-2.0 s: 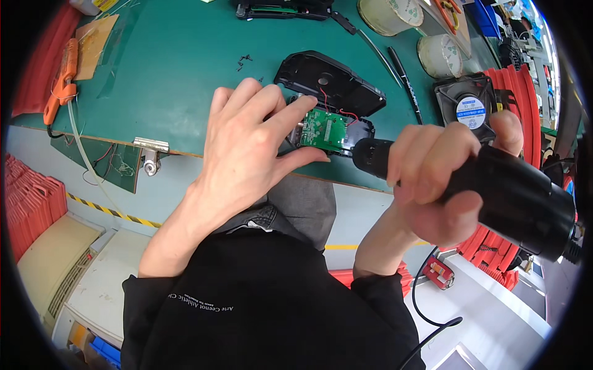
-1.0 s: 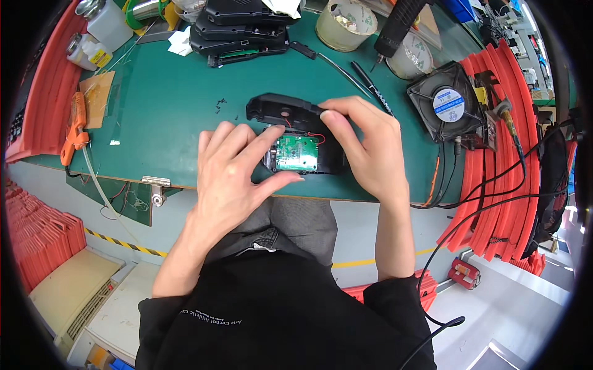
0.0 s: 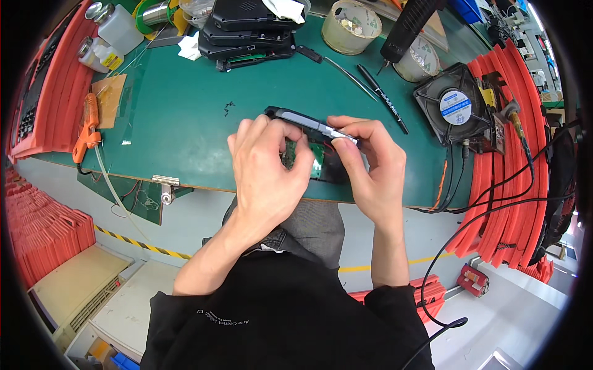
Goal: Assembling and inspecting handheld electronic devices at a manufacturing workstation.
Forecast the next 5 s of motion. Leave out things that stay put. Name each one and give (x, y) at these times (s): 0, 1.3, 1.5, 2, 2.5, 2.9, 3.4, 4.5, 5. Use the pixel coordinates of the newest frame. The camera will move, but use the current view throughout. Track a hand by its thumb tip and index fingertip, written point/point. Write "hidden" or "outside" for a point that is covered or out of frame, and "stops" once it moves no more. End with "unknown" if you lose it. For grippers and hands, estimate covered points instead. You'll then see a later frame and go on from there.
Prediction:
black handheld device body with circuit board: (317, 161) (310, 167) (308, 165) (329, 157) (268, 142) (266, 142) (266, 146) (241, 131) (247, 132)
black device back cover: (312, 125) (309, 161) (308, 159) (334, 153) (270, 139) (268, 139) (269, 145) (249, 134) (256, 137)
green-tipped power test plug with wires: hidden hidden hidden hidden hidden hidden hidden (275, 158) (271, 171)
left hand: (300, 142)/(296, 143) (286, 188)/(265, 155) (285, 189)/(265, 154) (283, 185)/(264, 126) (285, 142)/(290, 107) (286, 150)/(287, 109) (284, 155)/(291, 117) (204, 139)/(272, 115) (226, 163)/(277, 119)
right hand: (342, 141)/(343, 135) (333, 191)/(331, 168) (333, 193)/(327, 162) (325, 194)/(349, 159) (305, 244)/(308, 241) (325, 175)/(329, 163) (368, 166)/(353, 152) (275, 175)/(292, 155) (273, 184)/(282, 166)

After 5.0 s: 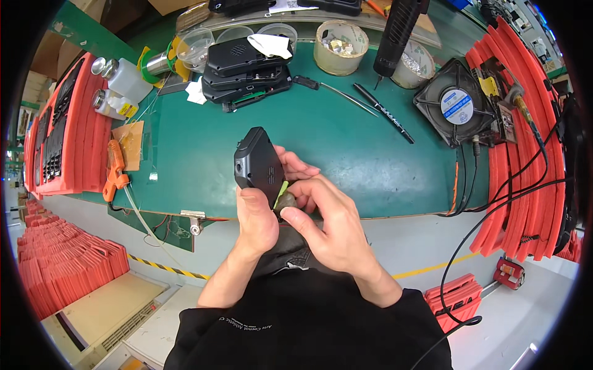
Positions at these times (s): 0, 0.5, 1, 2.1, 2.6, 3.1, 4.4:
black handheld device body with circuit board: (257, 168) (287, 174) (320, 173) (329, 172) (322, 169) (322, 169) (349, 237)
left hand: (238, 200)/(285, 151) (288, 192)/(278, 132) (333, 231)/(307, 139) (336, 231)/(316, 146) (333, 235)/(315, 146) (332, 235)/(314, 148) (354, 272)/(341, 216)
right hand: (287, 211)/(294, 193) (286, 210)/(303, 172) (329, 179)/(321, 151) (334, 182)/(327, 150) (329, 178)/(320, 156) (327, 180)/(319, 159) (331, 259)/(336, 218)

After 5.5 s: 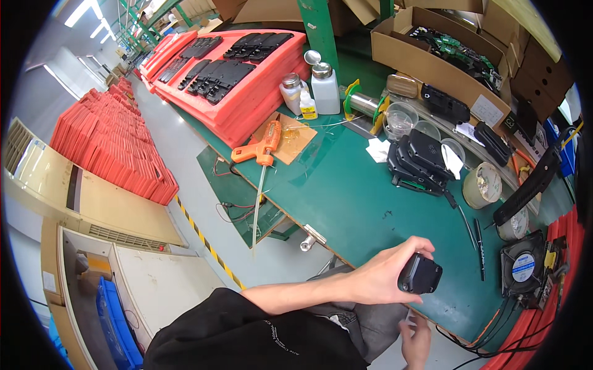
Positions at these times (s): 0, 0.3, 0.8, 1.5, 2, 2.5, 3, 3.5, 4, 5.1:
black electric screwdriver: (530, 185) (530, 185) (532, 178) (500, 224) (486, 235) (492, 270) (492, 270) (487, 267) (483, 271) (479, 250)
left hand: (419, 297)/(432, 253) (412, 293)/(430, 264) (410, 299)/(434, 270) (407, 291)/(429, 267) (411, 287)/(428, 264) (411, 263)/(418, 246) (408, 261)/(408, 255) (407, 262)/(407, 256) (405, 263)/(405, 256) (401, 287)/(413, 262)
right hand: (407, 320)/(412, 313) (512, 296)/(525, 269) (515, 184)/(538, 180) (547, 264)/(502, 175) (537, 283)/(511, 189) (539, 313)/(531, 234) (539, 313)/(529, 240) (535, 317)/(522, 235) (529, 329)/(523, 227) (430, 239)/(463, 212)

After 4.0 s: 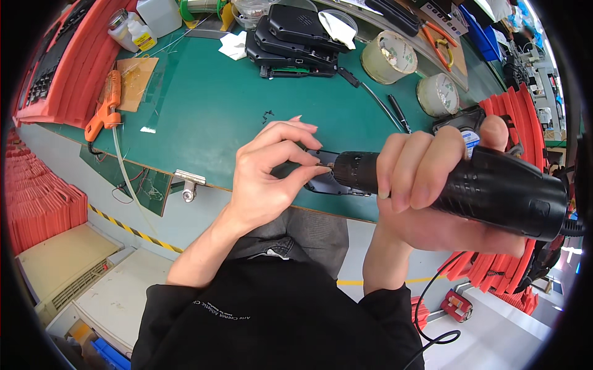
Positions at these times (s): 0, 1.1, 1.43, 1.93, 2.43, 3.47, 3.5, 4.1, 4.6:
black electric screwdriver: (459, 185) (426, 141) (423, 141) (444, 140) (360, 54) (410, 134) (410, 134) (432, 182) (391, 205)
black handheld device body with circuit board: (332, 180) (338, 178) (336, 178) (340, 176) (324, 166) (336, 171) stops
black device back cover: (332, 179) (338, 176) (335, 176) (340, 174) (324, 164) (336, 169) stops
left hand: (318, 171)/(314, 163) (326, 200)/(328, 167) (326, 197)/(327, 165) (323, 198)/(332, 164) (323, 191)/(333, 152) (293, 151)/(287, 143) (293, 152)/(288, 144) (327, 186)/(326, 131) (323, 189)/(334, 145)
right hand: (530, 252)/(496, 103) (336, 135)/(379, 87) (336, 123)/(377, 91) (438, 112)/(446, 48) (301, 50)/(321, 9) (462, 141)/(460, 65) (461, 141)/(460, 65) (471, 189)/(488, 108) (403, 214)/(436, 149)

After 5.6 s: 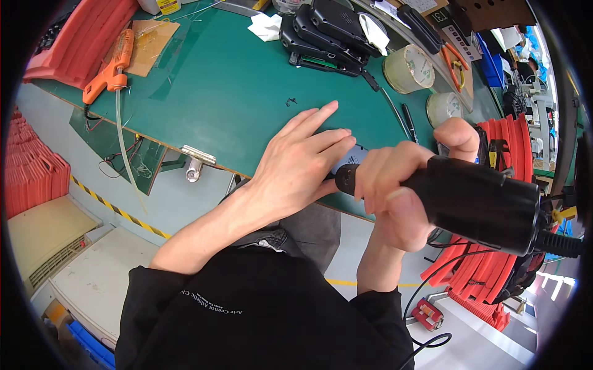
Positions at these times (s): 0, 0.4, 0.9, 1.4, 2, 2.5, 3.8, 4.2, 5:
black electric screwdriver: (445, 194) (443, 194) (441, 200) (445, 199) (476, 115) (434, 68) (466, 167) (468, 171) (469, 154)
left hand: (335, 178)/(351, 143) (336, 181)/(350, 143) (332, 178)/(352, 144) (336, 174)/(352, 143) (338, 186)/(355, 142) (337, 182)/(352, 143) (320, 149)/(323, 140) (328, 156)/(335, 125) (339, 184)/(346, 142)
right hand: (385, 192)/(433, 136) (496, 260)/(447, 134) (496, 277)/(453, 135) (365, 183)/(417, 155) (497, 103)/(500, 53) (394, 35)/(415, 15) (497, 184)/(505, 125) (488, 184)/(502, 126) (437, 124)/(461, 103)

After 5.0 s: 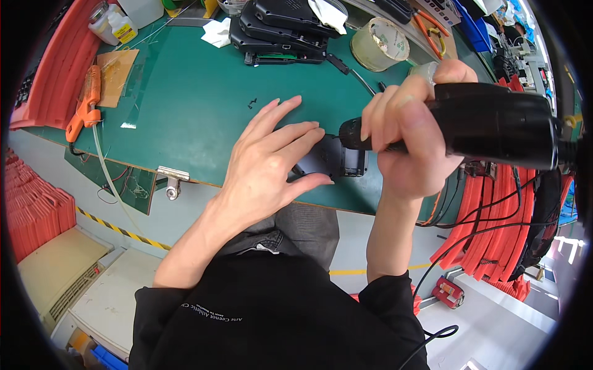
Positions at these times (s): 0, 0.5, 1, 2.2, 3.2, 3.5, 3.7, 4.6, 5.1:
black electric screwdriver: (454, 128) (449, 116) (419, 57) (419, 70) (429, 111) (438, 123) (468, 139) (464, 191) (453, 189)
left hand: (320, 180)/(320, 134) (320, 179)/(320, 134) (314, 179)/(320, 133) (301, 155)/(281, 154) (273, 128)/(265, 122) (281, 141)/(275, 123) (301, 152)/(293, 111) (314, 183)/(321, 134) (310, 181)/(322, 134)
right hand: (408, 97)/(434, 68) (392, 94)/(422, 61) (371, 18)/outside (412, 42)/(416, 3) (452, 97)/(448, 34) (452, 111)/(455, 46) (482, 130)/(489, 68) (456, 208)/(477, 140) (413, 202)/(449, 145)

